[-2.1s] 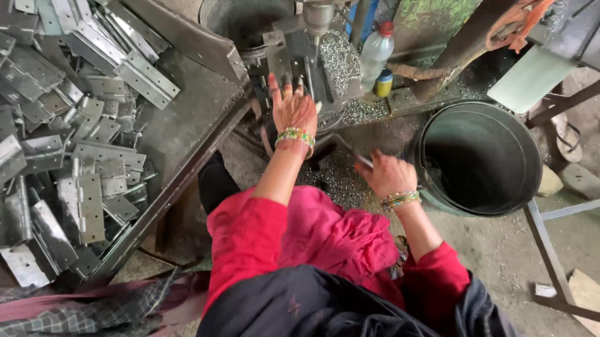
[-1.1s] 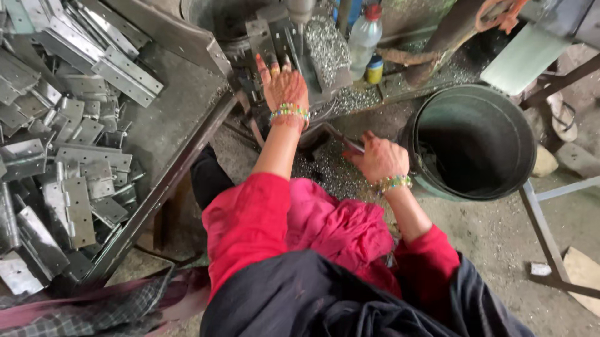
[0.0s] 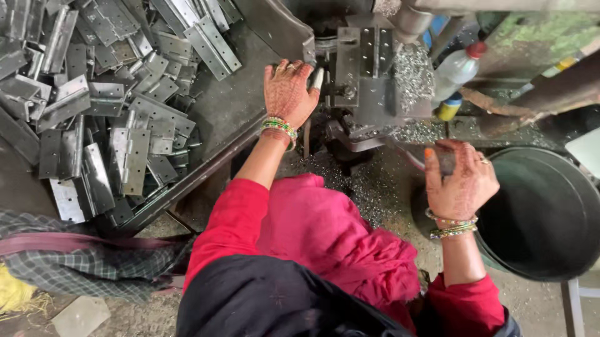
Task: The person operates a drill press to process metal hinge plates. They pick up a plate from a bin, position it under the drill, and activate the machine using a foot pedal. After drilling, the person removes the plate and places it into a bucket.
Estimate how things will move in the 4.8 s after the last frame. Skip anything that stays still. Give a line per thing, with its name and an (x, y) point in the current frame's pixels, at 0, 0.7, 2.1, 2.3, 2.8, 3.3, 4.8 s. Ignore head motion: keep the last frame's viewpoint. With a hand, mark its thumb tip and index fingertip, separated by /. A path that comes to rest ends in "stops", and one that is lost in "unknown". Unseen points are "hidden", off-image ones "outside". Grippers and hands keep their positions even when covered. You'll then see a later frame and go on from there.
bent metal lever handle: (409, 156) (399, 142) (407, 158) (404, 178) (400, 180) (396, 182) (408, 166)
steel hinge plate: (213, 49) (213, 51) (384, 92) (383, 90) (385, 91) (382, 85) (385, 48)
left hand: (315, 87)/(310, 69) (227, 67)/(222, 70) (388, 123)/(377, 112) (383, 118)/(377, 114) (386, 118)/(376, 111) (379, 112)/(372, 106) (375, 74)/(370, 70)
right hand: (431, 153)/(443, 150) (419, 122)/(439, 133) (416, 171)/(435, 180) (409, 191)/(425, 196) (401, 191)/(416, 204) (407, 191)/(413, 212) (424, 172)/(432, 175)

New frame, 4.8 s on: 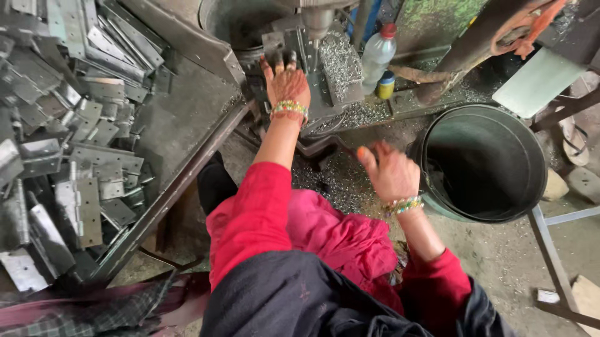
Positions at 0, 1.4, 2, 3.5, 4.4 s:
bent metal lever handle: (349, 150) (350, 151) (351, 154) (351, 162) (352, 162)
steel hinge plate: hidden (310, 95) (306, 91) (301, 67) (303, 48)
left hand: (300, 76)/(297, 73) (318, 108)/(306, 101) (317, 104)/(304, 98) (305, 88)/(299, 88) (300, 79)/(297, 65)
right hand: (361, 151)/(373, 152) (367, 149)/(383, 158) (363, 173)/(382, 173) (359, 182)/(378, 179) (359, 186)/(375, 183)

